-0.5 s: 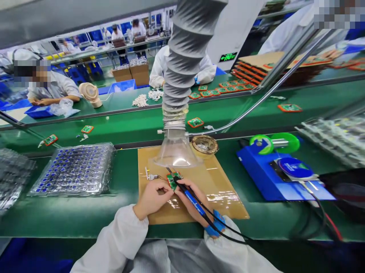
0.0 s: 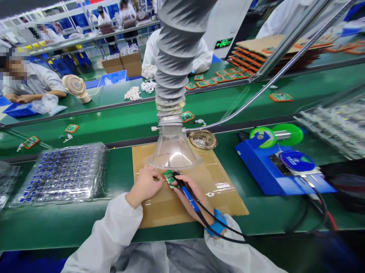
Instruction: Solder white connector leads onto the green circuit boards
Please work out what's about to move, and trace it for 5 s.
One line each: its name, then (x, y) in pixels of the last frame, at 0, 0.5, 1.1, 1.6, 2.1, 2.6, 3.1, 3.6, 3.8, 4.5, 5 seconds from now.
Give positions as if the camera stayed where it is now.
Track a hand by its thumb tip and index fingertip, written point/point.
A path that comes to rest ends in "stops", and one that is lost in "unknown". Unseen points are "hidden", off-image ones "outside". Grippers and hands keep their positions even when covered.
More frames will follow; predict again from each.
blue soldering iron: (190, 199) (210, 199) (209, 201) (209, 200) (209, 199) (212, 200) (216, 200) (229, 173) (237, 185) (232, 186) (229, 186)
green circuit board with orange rim: (171, 179) (172, 178) (173, 177) (173, 177) (173, 178) (174, 177) (173, 178) (175, 179) (166, 183) (85, 132) (85, 132)
green circuit board with orange rim: (188, 117) (188, 117) (188, 117) (188, 117) (188, 117) (188, 117) (188, 117) (188, 117) (188, 117) (135, 124) (152, 172)
left hand: (162, 180)/(164, 185) (162, 181)/(164, 186) (162, 180)/(165, 187) (162, 181)/(165, 186) (162, 181)/(165, 187) (163, 181)/(165, 187) (162, 181)/(164, 186) (161, 184)/(162, 186) (157, 180)/(155, 182) (144, 136)/(147, 130) (148, 184)/(153, 184)
right hand: (176, 189)/(176, 179) (196, 191)/(193, 190) (193, 192)/(191, 191) (193, 192)/(191, 190) (192, 192)/(191, 191) (195, 193)/(194, 191) (202, 192)/(200, 190) (218, 165)/(222, 159) (220, 174)/(225, 168) (218, 177)/(220, 173) (215, 179)/(217, 175)

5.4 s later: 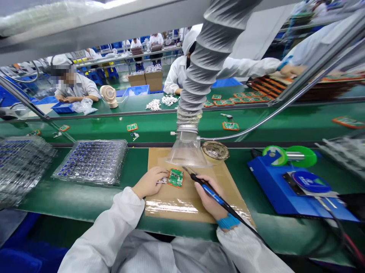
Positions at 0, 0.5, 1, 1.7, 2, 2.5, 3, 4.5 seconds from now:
blue soldering iron: (210, 191) (195, 195) (196, 192) (200, 197) (202, 197) (204, 198) (220, 199) (215, 201)
green circuit board with orange rim: (176, 177) (179, 177) (179, 182) (182, 180) (186, 178) stops
left hand: (160, 182)/(171, 178) (162, 193)/(173, 188) (86, 161)/(89, 159) (146, 183)/(142, 185) (188, 197)/(179, 199) (182, 191)/(181, 195) (173, 180)/(174, 184) (174, 180)/(174, 184)
right hand: (195, 183)/(196, 178) (183, 190)/(182, 179) (185, 186)/(185, 176) (188, 188)/(188, 179) (186, 194)/(191, 184) (188, 191)/(192, 183) (207, 189)/(204, 189) (199, 192)/(199, 191)

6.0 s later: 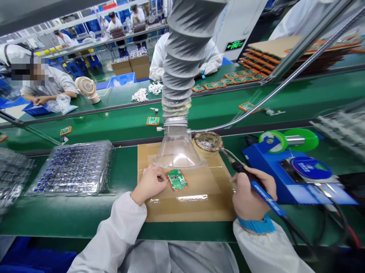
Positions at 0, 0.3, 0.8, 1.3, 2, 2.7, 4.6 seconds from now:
blue soldering iron: (257, 188) (242, 184) (242, 184) (242, 181) (241, 182) (241, 183) (190, 194)
green circuit board with orange rim: (177, 180) (179, 183) (154, 136) (137, 135) (111, 132) stops
green circuit board with orange rim: (153, 121) (153, 121) (153, 121) (147, 116) (135, 131) (136, 138) (165, 204)
left hand: (165, 182)/(166, 185) (162, 182)/(161, 184) (144, 132)/(144, 135) (144, 130)/(143, 119) (141, 133)/(132, 131) (135, 142)/(132, 139) (62, 168)/(65, 169)
right hand: (237, 172)/(240, 169) (224, 170)/(229, 163) (226, 172)/(228, 168) (228, 171)/(230, 167) (227, 170)/(228, 167) (226, 171)/(227, 168) (179, 191)/(180, 181)

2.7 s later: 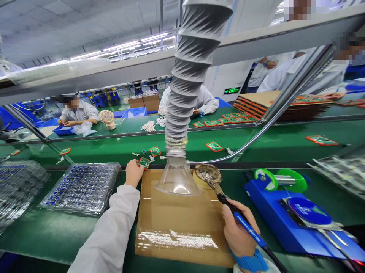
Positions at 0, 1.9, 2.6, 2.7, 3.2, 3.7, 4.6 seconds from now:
blue soldering iron: (240, 218) (190, 224) (195, 234) (195, 235) (194, 231) (204, 238) (213, 254)
green circuit board with orange rim: (144, 162) (162, 222) (174, 213) (175, 212) (175, 209) stops
left hand: (142, 166)/(140, 163) (77, 181)/(79, 183) (180, 230)/(175, 232) (180, 229)/(176, 231) (178, 223)/(174, 227) (167, 217)/(169, 222) (167, 216)/(168, 223)
right hand: (224, 203)/(226, 201) (179, 219)/(181, 210) (179, 226)/(182, 216) (179, 223)/(182, 216) (179, 221)/(182, 212) (188, 224)/(190, 217) (196, 237)/(195, 235)

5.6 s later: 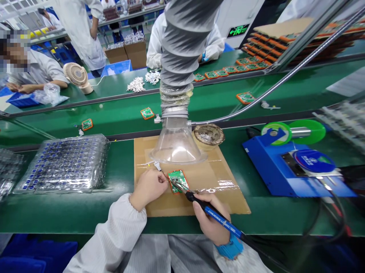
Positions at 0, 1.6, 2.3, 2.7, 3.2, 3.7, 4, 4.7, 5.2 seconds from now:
blue soldering iron: (212, 212) (215, 213) (222, 211) (230, 196) (241, 177) (239, 177) (248, 189) (206, 191) (182, 193)
green circuit board with orange rim: (178, 181) (177, 182) (176, 181) (165, 184) (135, 119) stops
green circuit board with orange rim: (147, 113) (147, 113) (147, 113) (147, 113) (147, 113) (129, 115) (152, 184) (161, 185) (167, 185)
left hand: (162, 183)/(166, 188) (163, 183)/(166, 189) (164, 184)/(164, 188) (157, 177)/(151, 179) (129, 118)/(127, 118) (124, 124)/(126, 129) (151, 167)/(150, 171) (63, 186)/(68, 180) (55, 161)/(61, 161)
right hand: (195, 201)/(194, 199) (198, 200)/(197, 200) (204, 198)/(203, 197) unknown

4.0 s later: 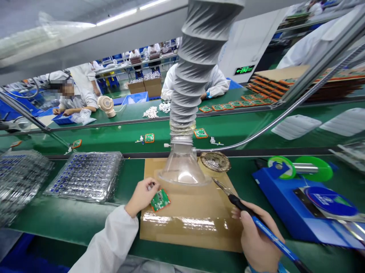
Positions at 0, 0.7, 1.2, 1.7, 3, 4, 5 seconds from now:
blue soldering iron: (257, 221) (213, 218) (188, 216) (188, 215) (191, 218) (193, 226) (223, 223)
green circuit board with orange rim: (160, 200) (161, 207) (162, 211) (163, 211) (165, 209) (178, 204) (182, 199)
left hand: (159, 185)/(159, 189) (84, 191)/(89, 186) (80, 169)/(84, 169) (86, 165)/(87, 167) (94, 170)/(92, 172) (176, 218)/(169, 220) (170, 203)/(171, 207)

